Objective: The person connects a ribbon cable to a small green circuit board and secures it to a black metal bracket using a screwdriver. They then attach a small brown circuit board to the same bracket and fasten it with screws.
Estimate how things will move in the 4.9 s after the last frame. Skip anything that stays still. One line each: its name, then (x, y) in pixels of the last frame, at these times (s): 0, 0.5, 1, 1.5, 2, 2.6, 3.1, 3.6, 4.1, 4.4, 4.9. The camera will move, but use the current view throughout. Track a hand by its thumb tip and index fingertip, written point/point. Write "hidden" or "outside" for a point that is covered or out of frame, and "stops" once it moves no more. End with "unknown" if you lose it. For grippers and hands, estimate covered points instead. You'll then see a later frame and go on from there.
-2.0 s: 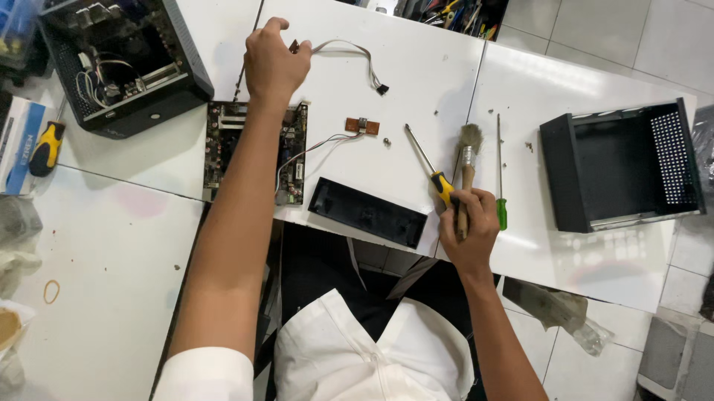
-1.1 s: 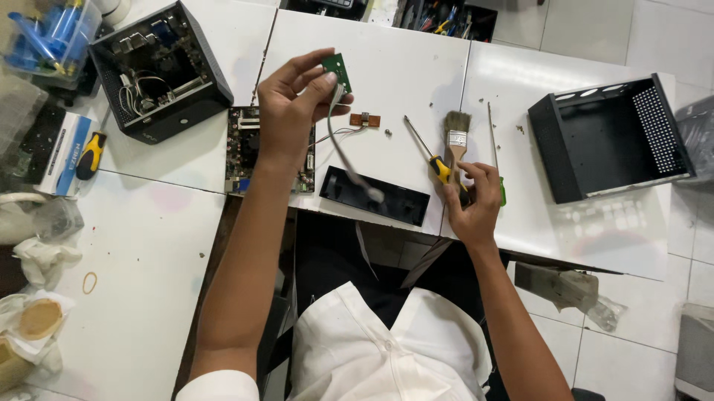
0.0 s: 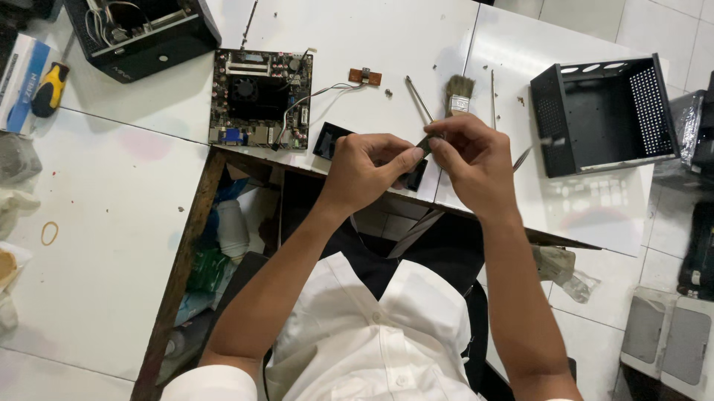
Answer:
small green circuit board with ribbon cable: (425, 144) (373, 126) (379, 136) (387, 141) (380, 155) (379, 156) stops
left hand: (420, 151)/(420, 153) (367, 132)/(374, 136) (375, 141)/(379, 145) (351, 173)/(357, 129) (364, 177)/(366, 142) (370, 157)/(372, 141) (375, 165)/(375, 150) (375, 167)/(374, 150) (372, 168)/(374, 151) stops
right hand: (428, 140)/(428, 128) (387, 114)/(398, 93) (384, 134)/(386, 124) (395, 135)/(395, 124) (388, 150)/(388, 144) (386, 150)/(385, 146) (384, 152)/(383, 145) (385, 149)/(384, 143) (387, 160)/(386, 151) stops

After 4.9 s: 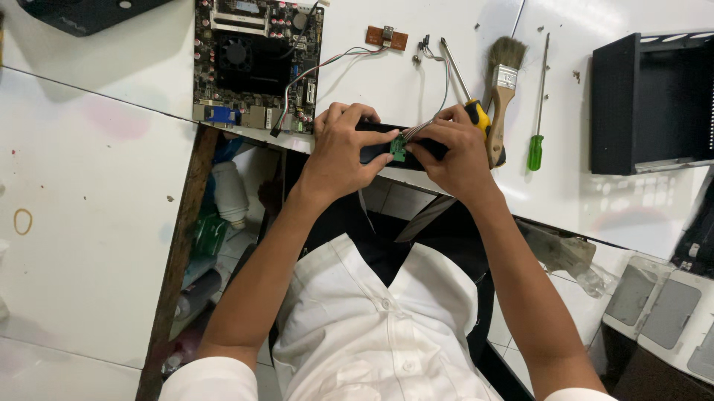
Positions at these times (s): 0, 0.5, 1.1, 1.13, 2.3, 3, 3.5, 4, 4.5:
small green circuit board with ribbon cable: (398, 148) (399, 148) (398, 150) (397, 150) (415, 132) (420, 140) (440, 142) (409, 128) (400, 129)
black rectangular bracket panel: (393, 146) (392, 146) (391, 147) (391, 147) (405, 149) (405, 149) (405, 149) (405, 149) (415, 146)
left hand: (388, 159)/(392, 139) (390, 159)/(392, 138) (392, 160)/(393, 140) (392, 160)/(393, 140) (402, 133)/(402, 135) (418, 167)/(423, 130) (435, 176)/(447, 137) (402, 157)/(421, 106) (400, 173)/(411, 98)
right hand: (409, 146)/(411, 140) (403, 153)/(411, 142) (406, 149)/(410, 142) (406, 148)/(410, 141) (424, 120)/(429, 127) (425, 119)/(430, 121) (435, 122)/(444, 125) (433, 163)/(452, 119) (437, 187)/(448, 121)

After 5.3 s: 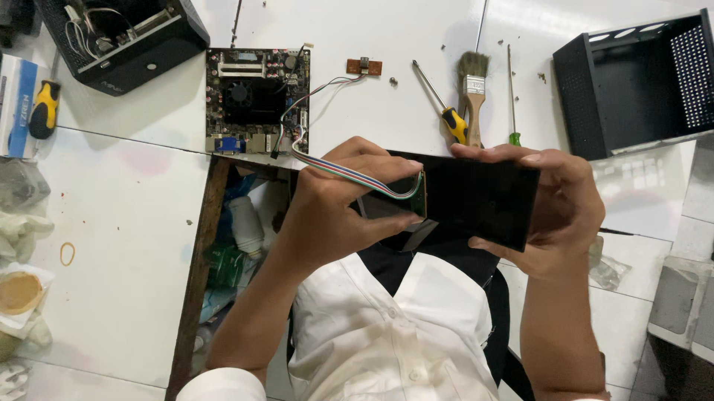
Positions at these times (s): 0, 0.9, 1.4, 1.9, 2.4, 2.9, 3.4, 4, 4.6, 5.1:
small green circuit board with ribbon cable: (419, 195) (421, 200) (419, 203) (415, 200) (411, 206) (410, 230) (408, 181) (400, 168) (387, 157) (385, 151)
black rectangular bracket panel: (437, 200) (440, 211) (438, 212) (433, 210) (426, 216) (417, 227) (415, 169) (402, 164) (387, 151) (392, 144)
left hand: (419, 212)/(415, 167) (421, 223)/(419, 172) (418, 217)/(420, 180) (417, 205)/(413, 178) (412, 213)/(396, 177) (398, 228)/(415, 202) (408, 186)/(396, 174) (393, 166)/(392, 154) (382, 148)/(384, 141) (385, 139)/(372, 110)
right hand: (476, 247)/(528, 167) (470, 267)/(525, 187) (468, 270)/(520, 190) (461, 271)/(516, 195) (459, 276)/(502, 203) (478, 283)/(491, 194) (411, 185)/(406, 167) (398, 173)/(402, 171) (407, 168)/(408, 170) (397, 159)/(388, 147)

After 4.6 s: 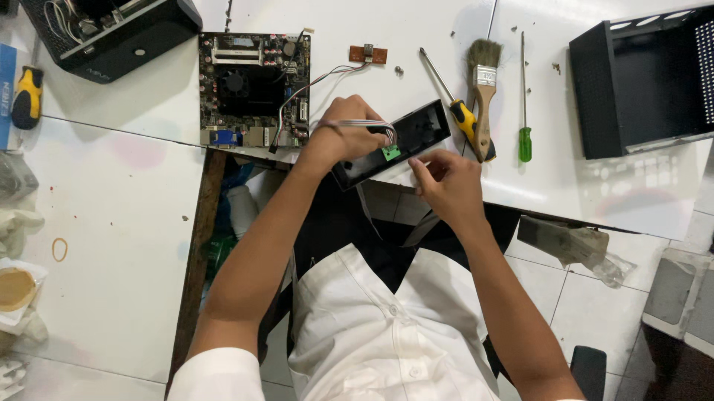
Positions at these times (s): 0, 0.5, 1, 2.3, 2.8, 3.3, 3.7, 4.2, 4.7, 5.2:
yellow and black screwdriver: (457, 107) (457, 107) (457, 107) (457, 107) (457, 107) (457, 107) (457, 107) (457, 107) (457, 110) (455, 135)
long green-handled screwdriver: (524, 101) (524, 101) (524, 101) (524, 101) (524, 101) (523, 97) (520, 100) (509, 100) stops
left hand: (386, 141)/(388, 134) (389, 131)/(375, 99) (385, 133)/(380, 122) (384, 146)/(386, 147) stops
right hand: (412, 163)/(412, 165) (402, 154)/(393, 141) (399, 154)/(390, 140) (393, 179)/(388, 157) (517, 133)/(516, 124) (510, 149)/(523, 128) (505, 143)/(512, 113) (485, 152)/(495, 116) (472, 160)/(497, 127) (504, 163)/(503, 151)

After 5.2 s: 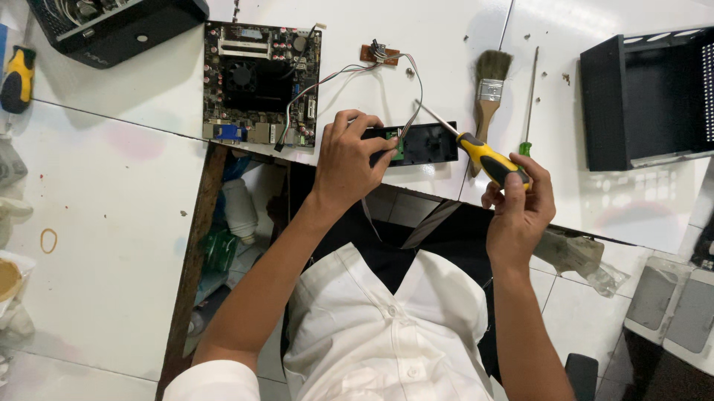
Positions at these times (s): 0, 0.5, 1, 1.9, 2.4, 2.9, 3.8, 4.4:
small green circuit board with ribbon cable: (395, 146) (396, 147) (397, 147) (407, 147) stops
yellow and black screwdriver: (466, 141) (484, 140) (393, 3) outside outside (445, 30) (515, 134) (522, 141)
tiny metal screw: hidden hidden hidden hidden outside (336, 19) (399, 91) (416, 95)
left hand: (395, 149)/(392, 147) (396, 150)/(392, 146) (395, 150)/(391, 146) (399, 152)/(399, 148) (386, 131)/(379, 121) (361, 31)/outside (384, 81)/(398, 80) (405, 92)/(414, 90)
right hand: (515, 173)/(514, 160) (529, 146)/(537, 138) (411, 9)/outside outside outside (496, 21)/(496, 21) (596, 165)/(591, 150) (594, 166)/(576, 153)

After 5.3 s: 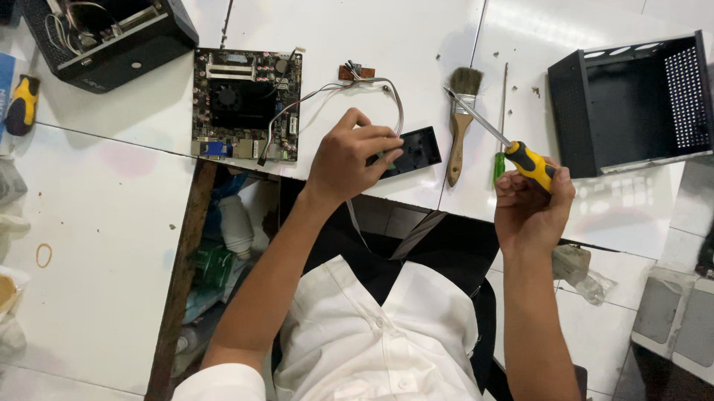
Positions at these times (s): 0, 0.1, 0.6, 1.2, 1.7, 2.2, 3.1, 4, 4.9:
small green circuit board with ribbon cable: (385, 160) (384, 159) (381, 159) (378, 161) (378, 164) (380, 162) (374, 166) (379, 168) (375, 171)
yellow and black screwdriver: (514, 150) (516, 154) (505, 157) (497, 152) (446, 83) (423, 92) (418, 95) (419, 99) (416, 103)
tiny metal screw: (446, 88) (450, 93) (435, 103) (427, 99) (375, 18) (352, 41) (354, 44) (353, 49) (352, 53)
left hand: (399, 149)/(401, 143) (393, 160)/(395, 157) (384, 169)/(382, 162) (380, 170)/(377, 163) (377, 174)/(378, 163) (380, 171)/(378, 164) (370, 174)/(371, 168) stops
right hand: (566, 174)/(544, 162) (568, 179)/(544, 165) (555, 181)/(536, 167) (543, 175)/(525, 162) (488, 106)/(475, 92) (462, 110)/(451, 98) (454, 112)/(446, 101) (454, 115)/(448, 105) (452, 119)/(445, 109)

